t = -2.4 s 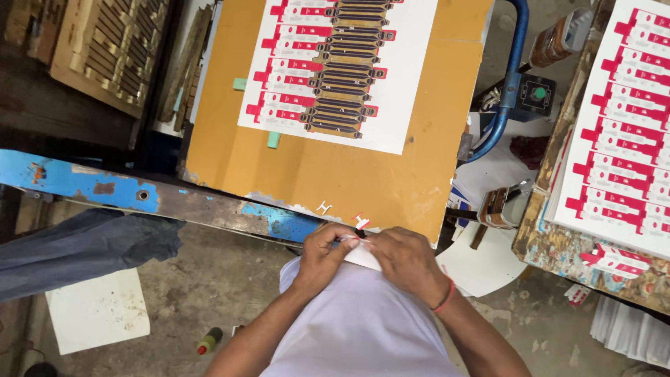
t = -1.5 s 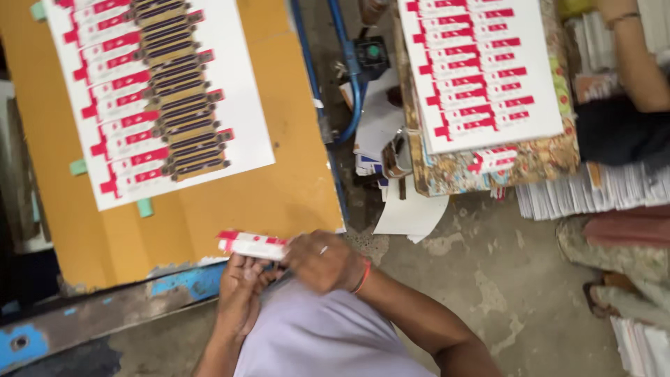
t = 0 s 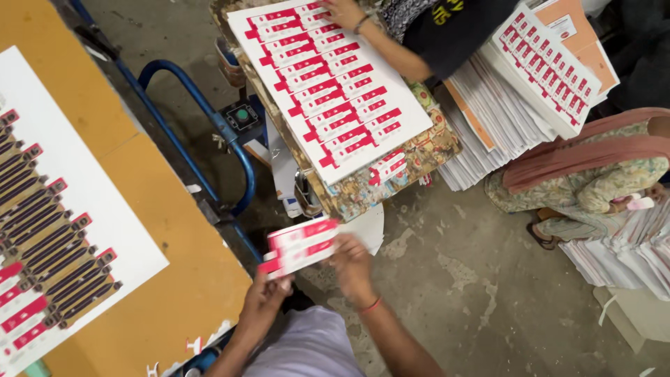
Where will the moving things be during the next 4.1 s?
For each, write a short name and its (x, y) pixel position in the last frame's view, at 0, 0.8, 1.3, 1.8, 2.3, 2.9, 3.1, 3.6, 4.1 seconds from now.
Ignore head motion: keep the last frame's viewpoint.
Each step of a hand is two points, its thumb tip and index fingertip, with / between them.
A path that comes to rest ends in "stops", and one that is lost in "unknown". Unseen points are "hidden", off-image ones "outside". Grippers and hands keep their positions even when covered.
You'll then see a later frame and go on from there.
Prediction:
red and white carton blank: (301, 246) (390, 164) hidden hidden hidden hidden (375, 194) (375, 194) hidden
red and white carton blank: hidden outside outside outside outside (54, 322) (67, 366) outside outside
left hand: (286, 282)/(288, 272) (249, 317)/(249, 306) (77, 320)/(45, 315) outside (0, 236)/outside (41, 337)/(53, 302) (80, 363)/(81, 338) outside outside
right hand: (332, 247)/(333, 241) (364, 171)/(367, 170) (102, 207)/(106, 202) outside outside (109, 285)/(103, 277) (142, 300)/(133, 304) (184, 341)/(179, 336) (231, 316)/(224, 312)

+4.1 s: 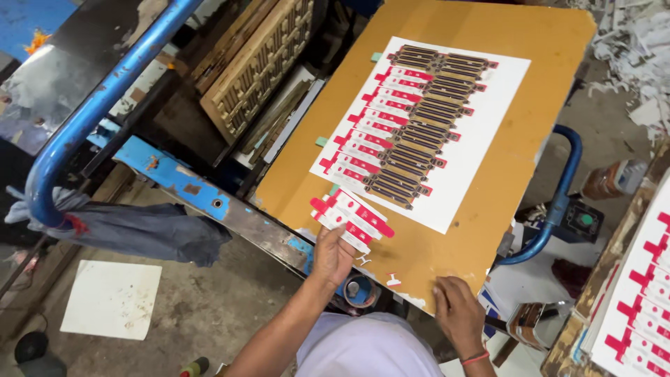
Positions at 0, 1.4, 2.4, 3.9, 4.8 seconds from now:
red and white carton blank: (352, 219) (366, 225) stops
left hand: (344, 225)/(344, 205) (358, 232)/(357, 213) (357, 236)/(357, 212) stops

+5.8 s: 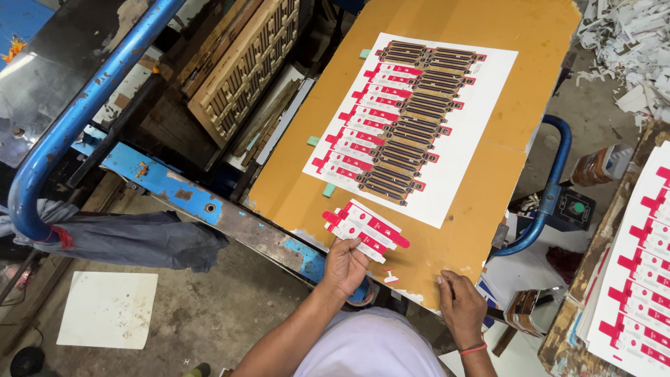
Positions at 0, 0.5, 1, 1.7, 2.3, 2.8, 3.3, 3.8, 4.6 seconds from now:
red and white carton blank: (366, 229) (377, 241) (376, 249) (388, 276) (387, 278) (387, 283) (389, 272) (395, 270) (389, 287)
left hand: (359, 241)/(357, 217) (368, 249)/(373, 229) (369, 254)/(374, 234) (379, 265)/(383, 258) (378, 266)/(378, 243) (378, 260)/(378, 261) (380, 266)/(380, 260) (381, 271)/(381, 265) (384, 271)/(379, 240)
right hand: (440, 277)/(445, 274) (440, 277)/(445, 273) (442, 278)/(445, 272) (402, 260)/(401, 245) (395, 265)/(399, 260) (393, 268)/(396, 243) (391, 271)/(392, 251) (393, 273)/(393, 255) (394, 264)/(396, 251)

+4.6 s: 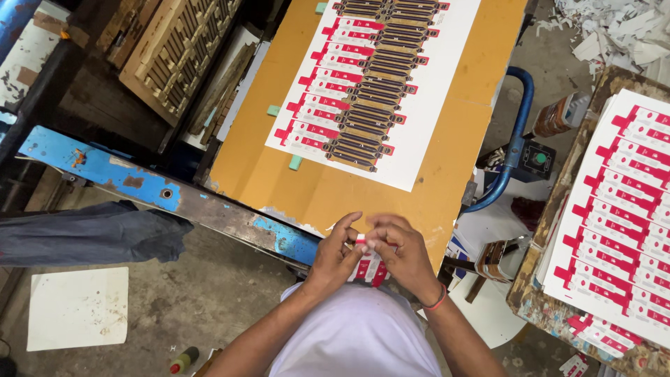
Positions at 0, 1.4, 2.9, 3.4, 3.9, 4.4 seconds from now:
red and white carton blank: (368, 263) (368, 252) (381, 250) (374, 275) (367, 277) (367, 279)
left hand: (362, 247)/(355, 216) (358, 240)/(364, 234) (364, 253)/(363, 239) (359, 268)/(363, 251) (362, 272)/(362, 252) (363, 271)/(362, 262)
right hand: (372, 240)/(373, 226) (381, 240)/(385, 220) (399, 233)/(407, 218) (395, 262)/(386, 250) (371, 275)/(372, 253) (373, 274)/(370, 260)

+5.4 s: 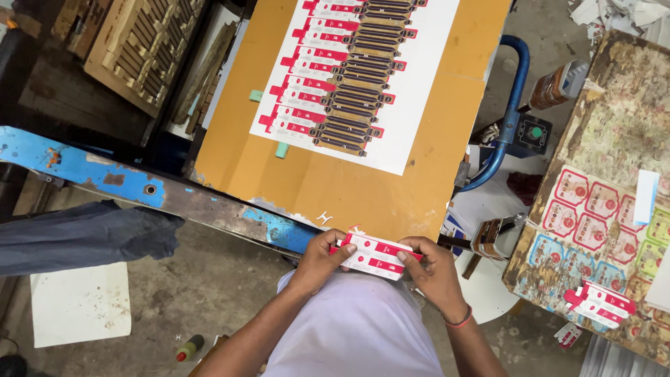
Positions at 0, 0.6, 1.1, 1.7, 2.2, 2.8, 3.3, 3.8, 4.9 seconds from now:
red and white carton blank: (374, 256) (373, 252) (372, 251) (359, 255) (367, 263) (369, 250) (363, 256) (369, 243) (357, 250)
left hand: (355, 246)/(354, 247) (353, 243)/(352, 241) (352, 242)/(350, 238) (356, 250)/(355, 249) (352, 246)/(350, 246) (356, 248)/(356, 226) (363, 253)/(361, 246) (353, 241)/(340, 208) (359, 246)/(349, 223)
right hand: (400, 253)/(400, 247) (397, 250)/(398, 242) (398, 251)/(399, 244) (363, 256)/(367, 231) (378, 260)/(381, 258) (383, 253)/(380, 234) (372, 258)/(373, 256) (390, 252)/(390, 248) (364, 249)/(363, 242)

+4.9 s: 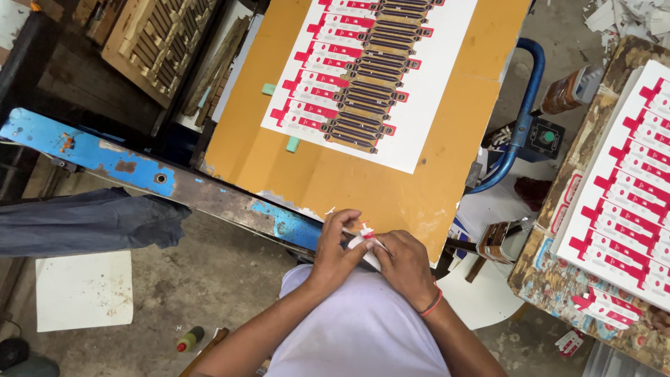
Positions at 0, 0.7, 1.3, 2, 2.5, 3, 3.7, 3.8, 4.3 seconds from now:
red and white carton blank: (365, 247) (360, 236) (359, 229) (348, 214) (350, 212) (398, 232) (616, 314) (619, 305) (601, 303)
left hand: (368, 243)/(359, 220) (338, 213)/(339, 214) (348, 226)/(341, 202) (338, 215)/(329, 203) (339, 219)/(329, 200) (377, 233)/(378, 220) (396, 236)/(396, 231) stops
right hand: (373, 246)/(372, 239) (385, 247)/(384, 235) (389, 238)/(379, 227) (388, 216)/(387, 195) (390, 216)/(389, 198) (423, 250)/(422, 244) (634, 318)/(658, 309) (639, 310)/(665, 302) (534, 210)/(544, 194)

